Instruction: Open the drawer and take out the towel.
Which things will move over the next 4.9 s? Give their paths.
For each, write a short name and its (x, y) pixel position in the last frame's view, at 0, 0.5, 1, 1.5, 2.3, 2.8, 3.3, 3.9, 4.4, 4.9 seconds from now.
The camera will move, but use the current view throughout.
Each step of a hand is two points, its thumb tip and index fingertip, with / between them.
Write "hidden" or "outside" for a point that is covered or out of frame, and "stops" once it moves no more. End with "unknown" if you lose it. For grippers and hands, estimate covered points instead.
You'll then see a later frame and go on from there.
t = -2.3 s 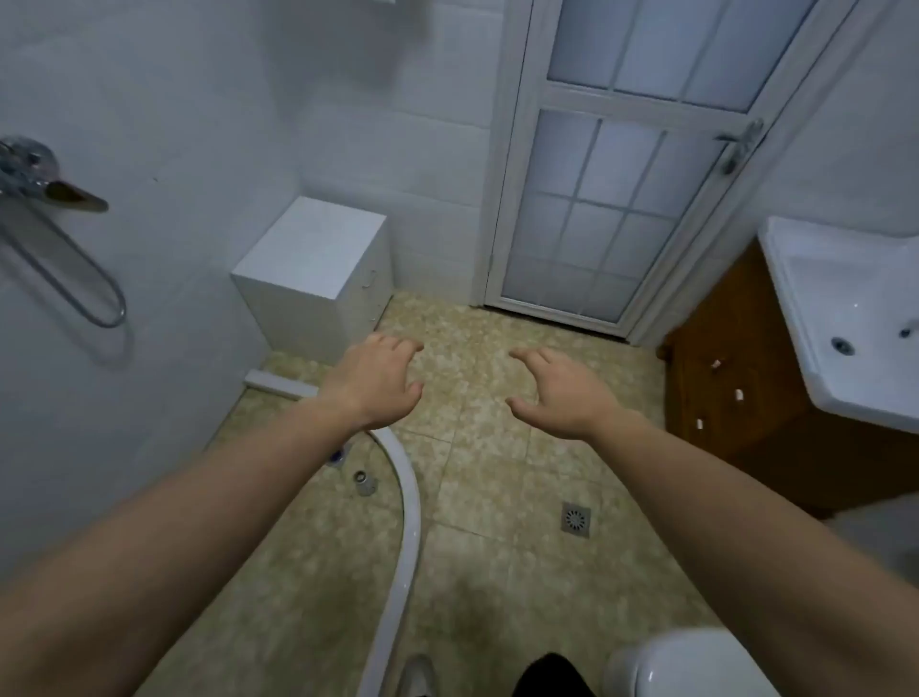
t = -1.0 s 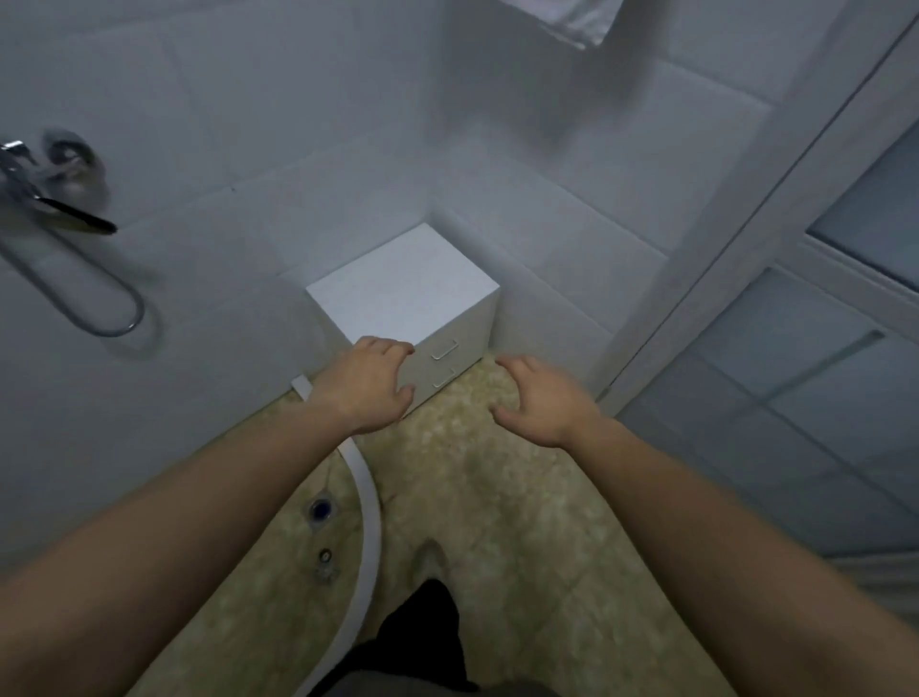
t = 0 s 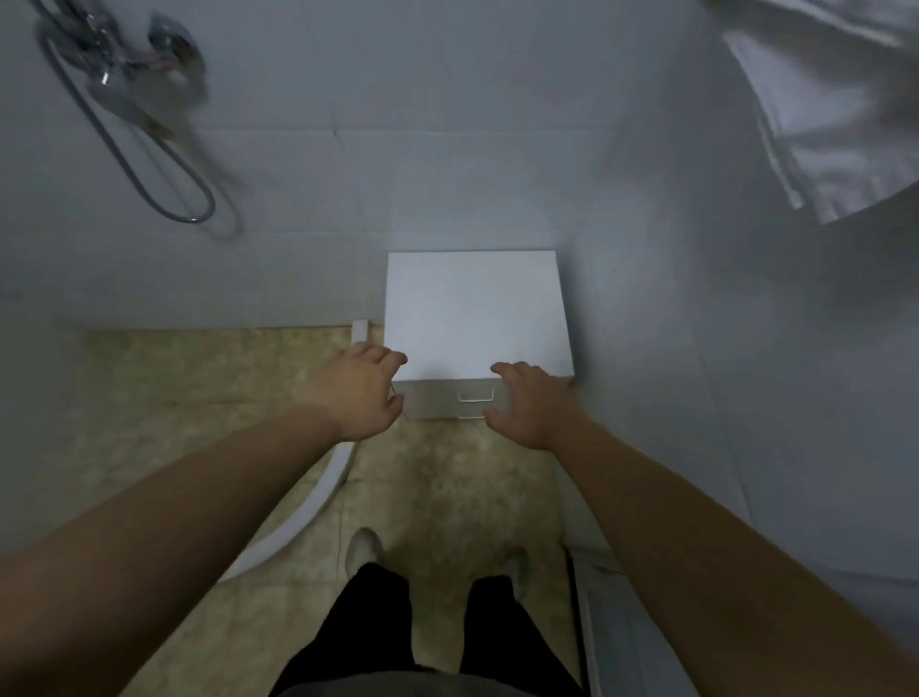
white top drawer with handle: (471, 392) (471, 392) (471, 392) (479, 388) (482, 392) (483, 421) (475, 432) stops
left hand: (403, 389)/(402, 351) (407, 378)/(405, 353) (439, 334)/(429, 311) (456, 350)/(451, 325) (454, 348)/(451, 325) (454, 348)/(451, 325) (451, 346)/(450, 324) (452, 348)/(450, 325) (454, 357)/(451, 330) (460, 408)/(443, 384)
right hand: (485, 408)/(496, 365) (460, 391)/(468, 362) (453, 407)/(459, 385) (454, 411)/(462, 393) (445, 422)/(462, 397) (445, 466)/(463, 441) (457, 444)/(461, 429) (473, 418)/(487, 392) (458, 410)/(477, 379) (474, 404)/(487, 381)

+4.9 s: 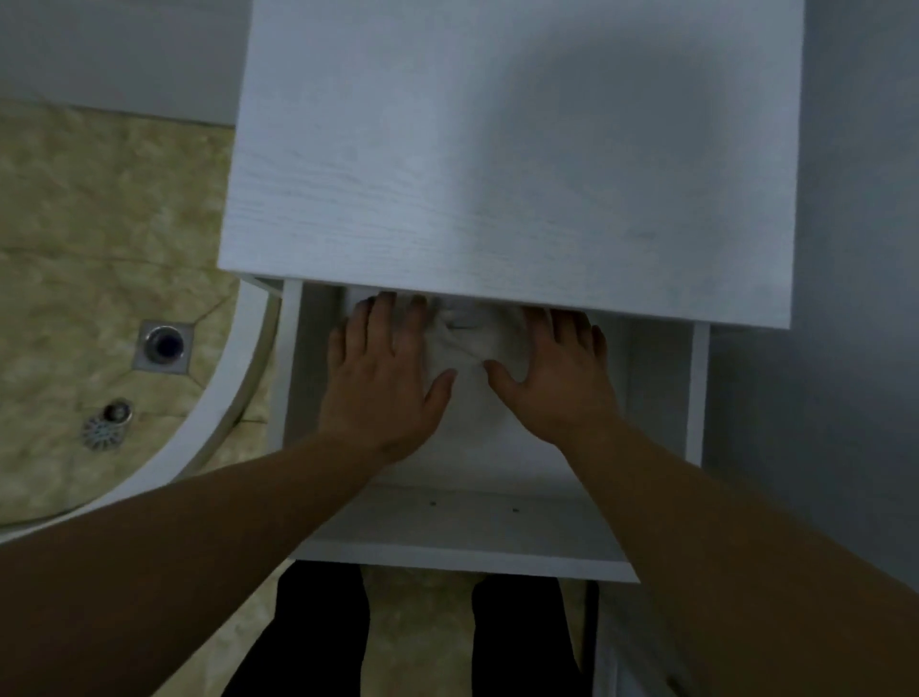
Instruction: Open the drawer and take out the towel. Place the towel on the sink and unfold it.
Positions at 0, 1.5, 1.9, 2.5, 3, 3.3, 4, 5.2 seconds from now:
white top drawer with handle: (481, 446) (481, 446) (481, 446) (481, 446) (495, 418) (497, 396) (485, 326) (496, 317)
white hand towel: (467, 333) (493, 40) (467, 123) (467, 123) (467, 123) (467, 123) (467, 123) (501, 80)
left hand: (449, 371)/(413, 297) (470, 148)/outside (433, 166)/(393, 1) (338, 233)/(307, 155) (378, 262)/(354, 171) (380, 262)/(353, 174) (376, 268)/(359, 174) (484, 108)/(444, 33)
right hand: (488, 361)/(527, 299) (531, 101)/(535, 5) (504, 307)/(523, 218) (429, 598)/(434, 449) (436, 527)/(441, 395) (447, 490)/(456, 352) (498, 306)/(541, 164) (521, 120)/(548, 19)

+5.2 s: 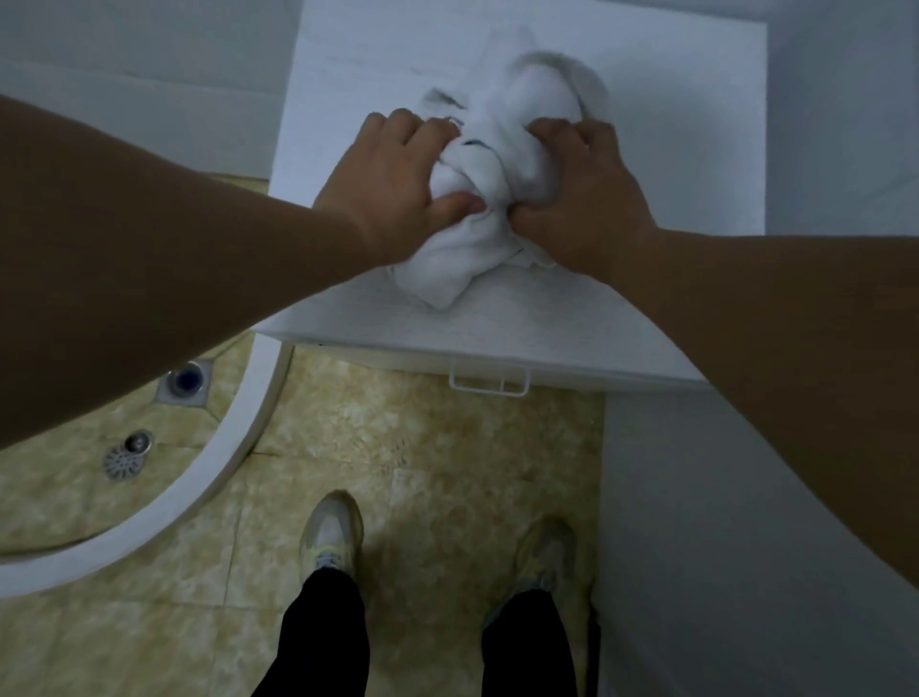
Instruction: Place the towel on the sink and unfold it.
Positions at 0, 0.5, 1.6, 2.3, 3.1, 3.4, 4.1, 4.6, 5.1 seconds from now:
white hand towel: (495, 165) (496, 125) hidden hidden hidden hidden hidden hidden hidden
left hand: (477, 200)/(444, 135) (495, 118)/(456, 47) unknown
right hand: (510, 208)/(533, 125) (537, 130)/(567, 60) unknown

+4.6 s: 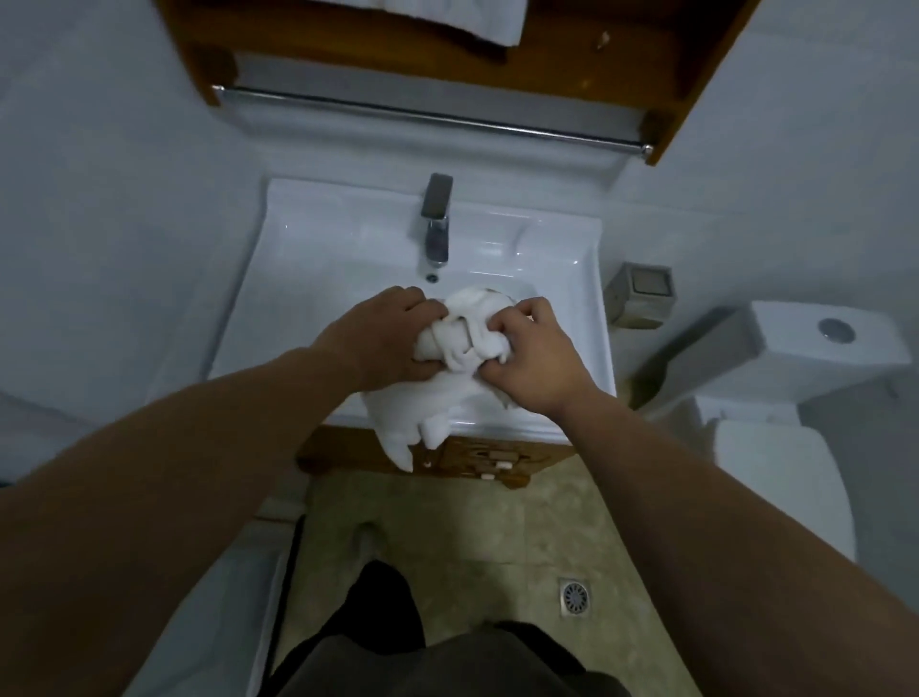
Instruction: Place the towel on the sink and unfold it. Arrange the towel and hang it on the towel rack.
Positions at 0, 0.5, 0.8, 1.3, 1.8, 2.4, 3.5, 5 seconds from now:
white hand towel: (457, 352) (448, 320) (453, 326) (444, 344) (444, 344) (440, 341) (438, 285) (451, 130)
crumpled off-white towel: hidden (386, 372) (407, 345) stops
left hand: (431, 371)/(432, 314) (429, 314)/(435, 273) (414, 294)/(429, 255) (414, 333)/(407, 307) (396, 376)/(382, 362) (406, 349)/(400, 334) (429, 239)/(433, 203) outside
right hand: (483, 369)/(489, 333) (462, 317)/(481, 294) (485, 326)/(500, 297) (485, 351)/(489, 330) (468, 362)/(474, 356) (449, 346)/(452, 340) (460, 227)/(457, 240) (493, 98)/(493, 88)

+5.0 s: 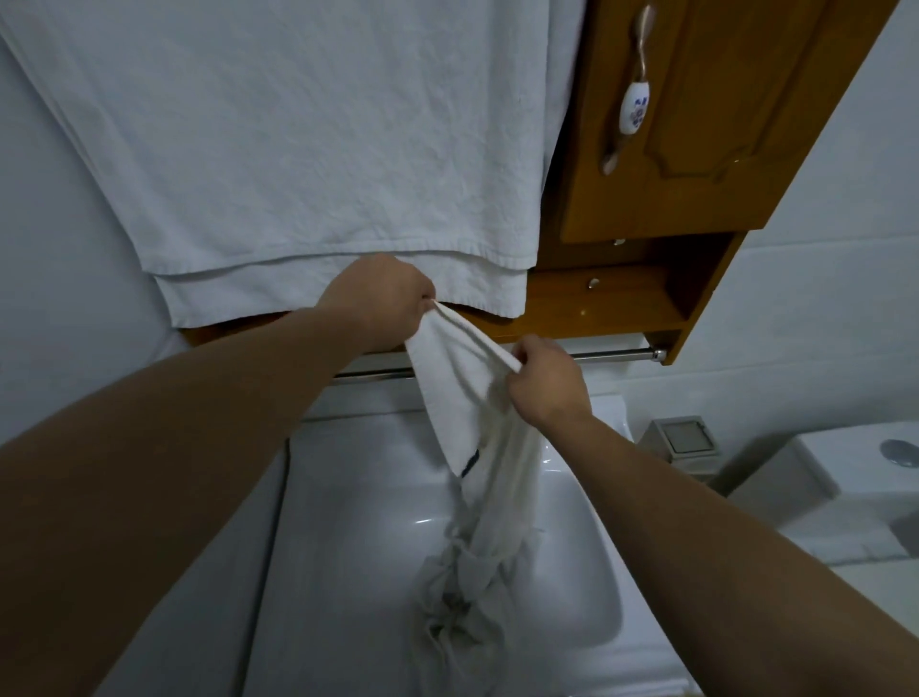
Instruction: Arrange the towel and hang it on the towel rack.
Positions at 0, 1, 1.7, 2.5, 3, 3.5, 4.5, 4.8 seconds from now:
white hand towel: (481, 410) (491, 428) (506, 426) (480, 428) (461, 433) (459, 405) (409, 417) (450, 445)
left hand: (434, 290)/(425, 301) (472, 386)/(463, 352) (479, 352)/(484, 334) (462, 334)/(462, 341) (437, 340)/(437, 347) (415, 298)/(418, 299) (259, 280)/(269, 278) (387, 311)/(396, 293)
right hand: (515, 372)/(512, 362) (451, 338)/(472, 361) (485, 351)/(484, 361) (486, 334)/(494, 329) (459, 351)/(465, 354) (487, 345)/(487, 350) (547, 376)/(550, 387) (476, 341)/(482, 355)

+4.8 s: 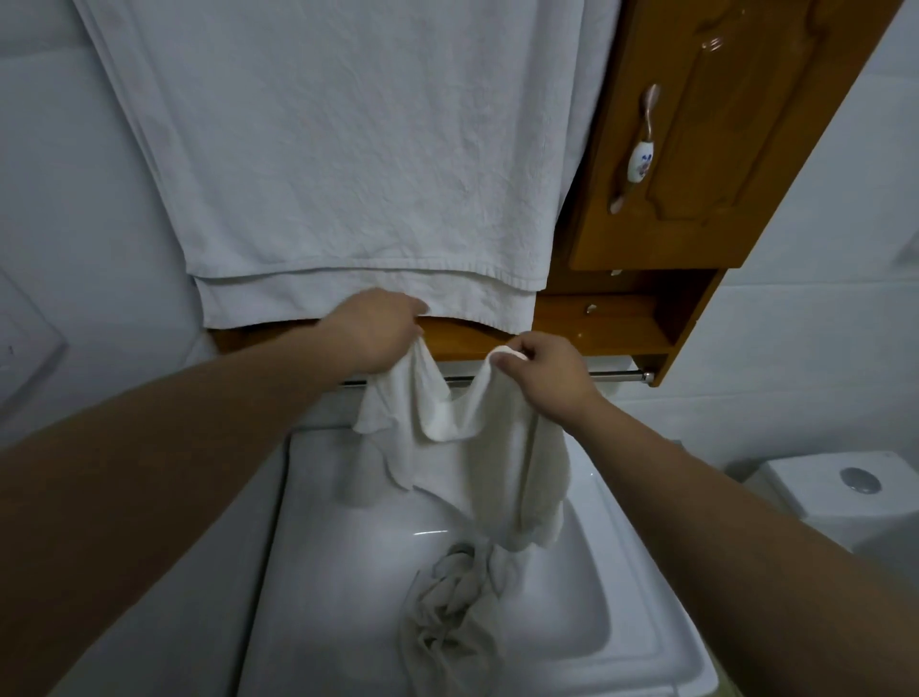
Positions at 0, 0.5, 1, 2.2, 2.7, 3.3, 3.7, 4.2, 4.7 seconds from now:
white hand towel: (467, 446) (479, 448) (444, 404) (434, 429) (439, 425) (488, 456) (485, 438) (471, 466) (457, 457)
left hand: (418, 320)/(423, 305) (482, 349)/(468, 369) (389, 310)/(383, 319) (435, 318)/(436, 322) (420, 318)/(418, 322) (491, 374)/(488, 365) (480, 372)/(485, 372) (461, 352)/(464, 374) (455, 358)/(462, 373)
right hand: (495, 351)/(500, 364) (482, 351)/(493, 359) (507, 389)/(505, 391) (439, 381)/(452, 384) (451, 388)/(450, 397) (486, 353)/(490, 354) (489, 357)/(493, 359) (494, 360)/(484, 357) (477, 370)/(469, 363)

